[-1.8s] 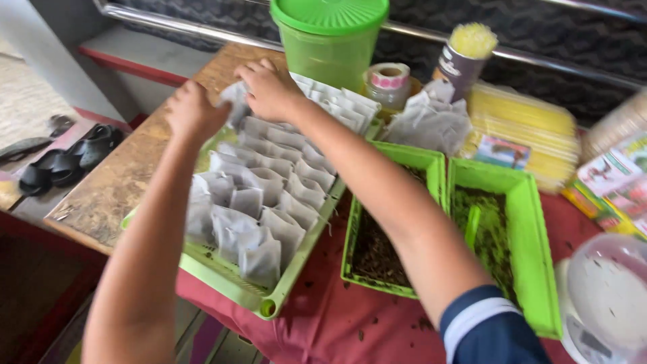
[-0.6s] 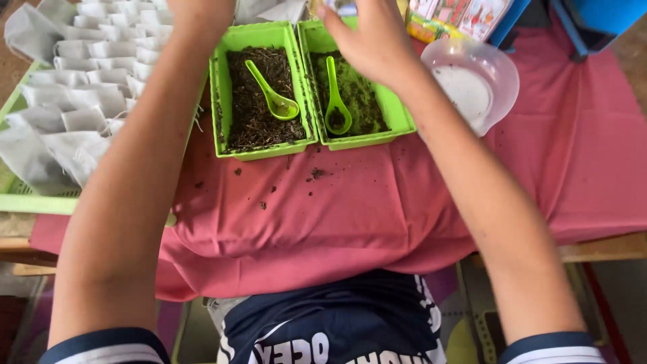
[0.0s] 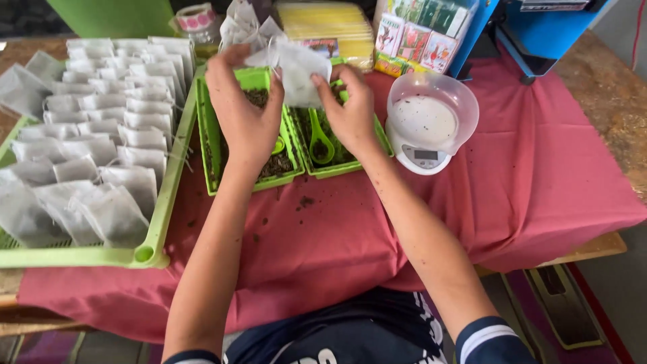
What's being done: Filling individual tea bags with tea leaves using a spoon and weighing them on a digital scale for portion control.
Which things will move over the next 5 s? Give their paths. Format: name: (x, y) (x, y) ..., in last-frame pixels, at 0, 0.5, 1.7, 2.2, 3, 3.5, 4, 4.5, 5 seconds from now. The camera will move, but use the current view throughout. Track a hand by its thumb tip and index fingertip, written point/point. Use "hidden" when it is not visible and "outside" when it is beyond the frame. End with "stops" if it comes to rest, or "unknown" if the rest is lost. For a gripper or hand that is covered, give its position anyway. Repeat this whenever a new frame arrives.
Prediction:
white drawstring tea bag: (301, 74) (291, 85) (278, 89) (273, 64) (276, 74) (269, 74) (272, 91) (284, 87) (289, 79)
left hand: (277, 74)/(256, 53) (284, 83)/(289, 84) (274, 84)/(265, 94) (268, 83)/(265, 88) (271, 90)/(265, 95) (276, 94)/(277, 86) (255, 89)/(255, 83) (266, 89)/(278, 77) (284, 93)/(280, 68)
right hand: (314, 81)/(318, 86) (306, 105)/(310, 105) (280, 154)/(279, 155) (263, 88)/(276, 93) (296, 99)/(304, 102) (304, 96)/(299, 97) (289, 107)/(287, 97) (289, 103)/(288, 99) (298, 105)/(299, 97)

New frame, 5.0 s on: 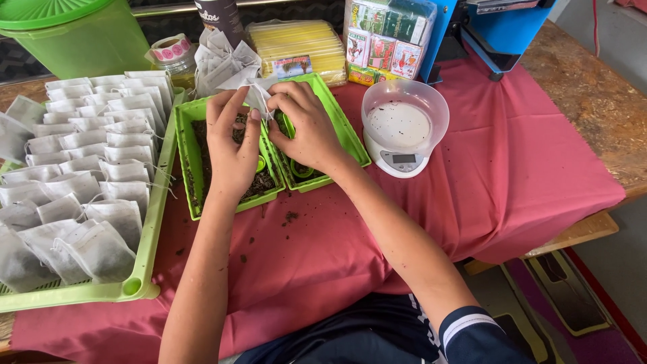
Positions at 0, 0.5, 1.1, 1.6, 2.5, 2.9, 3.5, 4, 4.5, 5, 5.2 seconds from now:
white drawstring tea bag: (258, 97) (262, 111) (248, 109) (172, 110) (179, 121) (186, 130) (183, 116) (190, 113) (191, 128) (209, 129) (214, 132)
green plastic spoon: (260, 162) (260, 162) (260, 162) (260, 162) (227, 107) (228, 121) (240, 139) (239, 151) (257, 138) (265, 116) (266, 114)
left hand: (253, 111)/(247, 88) (256, 130)/(246, 118) (233, 108)/(224, 95) (141, 105)/(131, 93) (153, 109)/(160, 91) (159, 122)/(175, 100) (160, 104)/(164, 92) (175, 109)/(179, 101) (174, 106)/(179, 101) (205, 121)/(211, 114) (214, 123)/(222, 117)
right hand: (271, 121)/(270, 113) (275, 118)/(273, 107) (273, 103)/(261, 90) (234, 126)/(227, 129) (225, 98)/(222, 92) (233, 122)/(212, 109) (229, 129)/(237, 123) (237, 134)/(240, 143) (265, 113)/(261, 118) (291, 84)/(283, 96) (295, 82)/(286, 95)

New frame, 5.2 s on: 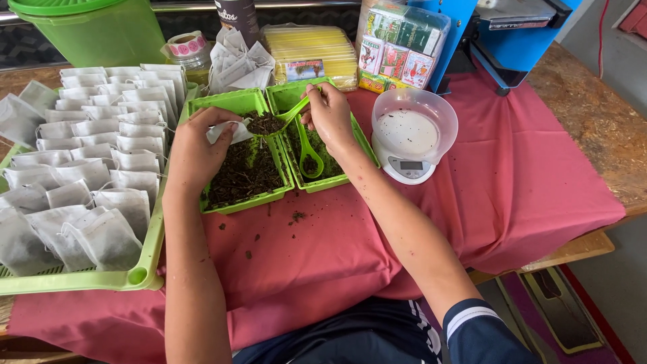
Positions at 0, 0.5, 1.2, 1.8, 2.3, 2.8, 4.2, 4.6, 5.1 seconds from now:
white drawstring tea bag: (231, 131) (240, 135) (249, 135) (246, 137) (247, 154) (243, 155) (241, 154) (227, 149) (222, 142)
green plastic spoon: (284, 117) (286, 117) (287, 114) (279, 116) (262, 118) (256, 121) (261, 107) (269, 150) (257, 156)
left hand: (231, 122)/(239, 117) (244, 121)/(252, 118) (268, 149)/(254, 104) (262, 146)/(253, 107) (265, 150)/(257, 112) (259, 141)/(245, 127) (257, 134)/(243, 124) (241, 124)/(224, 112) (231, 118)/(213, 105)
right hand: (312, 88)/(302, 99) (311, 88)/(302, 100) (313, 89)/(305, 97) (303, 88)/(294, 99) (266, 107)/(262, 110) (262, 112)/(254, 112) (290, 93)/(279, 90) (275, 115)/(266, 123) (253, 141)/(245, 140)

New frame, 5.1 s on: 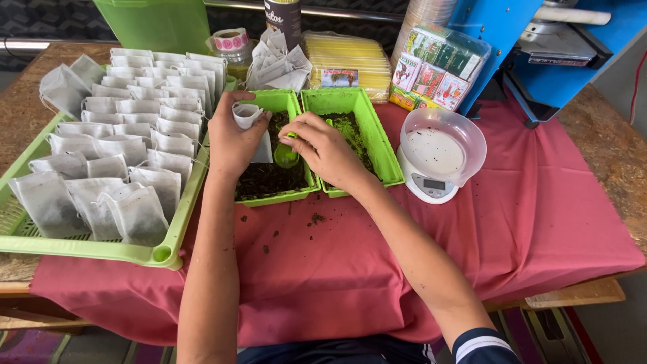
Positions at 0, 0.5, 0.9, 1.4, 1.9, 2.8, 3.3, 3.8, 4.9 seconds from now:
white drawstring tea bag: (255, 133) (237, 117) (256, 120) (263, 132) (262, 134) (270, 147) (255, 133) (259, 137) (270, 137)
green plastic spoon: (287, 152) (288, 133) (288, 140) (294, 146) (323, 127) (284, 114) (292, 120) (298, 156) (283, 117)
left hand: (267, 112)/(251, 98) (246, 98)/(231, 80) (275, 124)/(254, 89) (276, 141)/(254, 100) (274, 143)/(262, 102) (289, 139)/(273, 90) (268, 115)/(252, 86) (273, 121)/(254, 88) (282, 139)/(273, 95)
right hand: (286, 136)/(278, 134) (297, 132)/(293, 127) (293, 136)/(288, 140) (306, 133)/(303, 150) (355, 110)/(342, 119) (307, 118)/(290, 105) (313, 119)/(304, 106) (306, 132)/(306, 149) (307, 119)/(294, 112)

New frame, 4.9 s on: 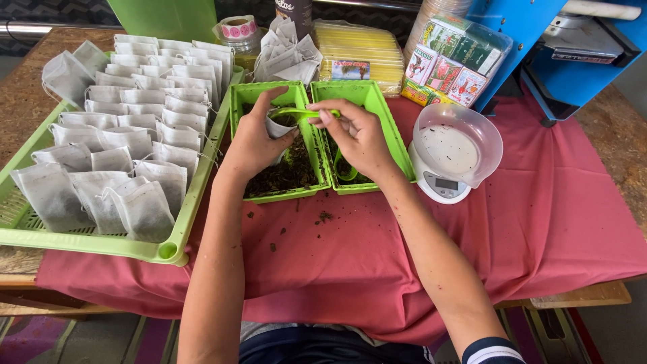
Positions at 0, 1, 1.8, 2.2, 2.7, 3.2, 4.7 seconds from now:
white drawstring tea bag: (280, 131) (274, 130) (314, 98) (304, 106) (319, 95) (312, 101) (312, 87)
green plastic spoon: (298, 113) (291, 155) stops
left hand: (293, 133)/(284, 87) (267, 99)/(275, 78) (305, 117)/(303, 108) (307, 119)/(300, 108) (307, 113)/(299, 90) (301, 114)/(299, 108) (306, 120)/(298, 120)
right hand: (321, 114)/(308, 107) (304, 130)/(310, 101) (310, 123)/(307, 112) (308, 129)/(309, 116) (316, 122)/(316, 114) (316, 118)/(315, 105) (320, 116)/(323, 101)

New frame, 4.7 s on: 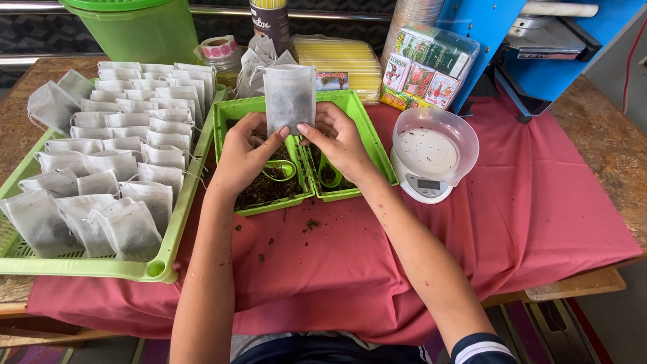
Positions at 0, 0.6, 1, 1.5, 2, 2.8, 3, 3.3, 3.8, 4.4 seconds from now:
white drawstring tea bag: (290, 99) (290, 99) (290, 99) (291, 103) (284, 118) (270, 118) (270, 111) (393, 86) (430, 120) (428, 119)
left hand: (286, 131)/(280, 131) (284, 130)/(281, 129) (285, 130)/(281, 128) (287, 131)/(282, 129) (288, 132)/(280, 133) (271, 128)/(268, 128) (274, 124)/(271, 112) (392, 105)/(387, 78) (429, 124)/(418, 114) (392, 94)/(388, 92)
right hand: (300, 126)/(302, 111) (299, 126)/(302, 111) (298, 125)/(301, 111) (299, 124)/(301, 115) (292, 144)/(293, 125) (436, 226)/(436, 199) (436, 225)/(436, 198) (444, 221)/(443, 212) stops

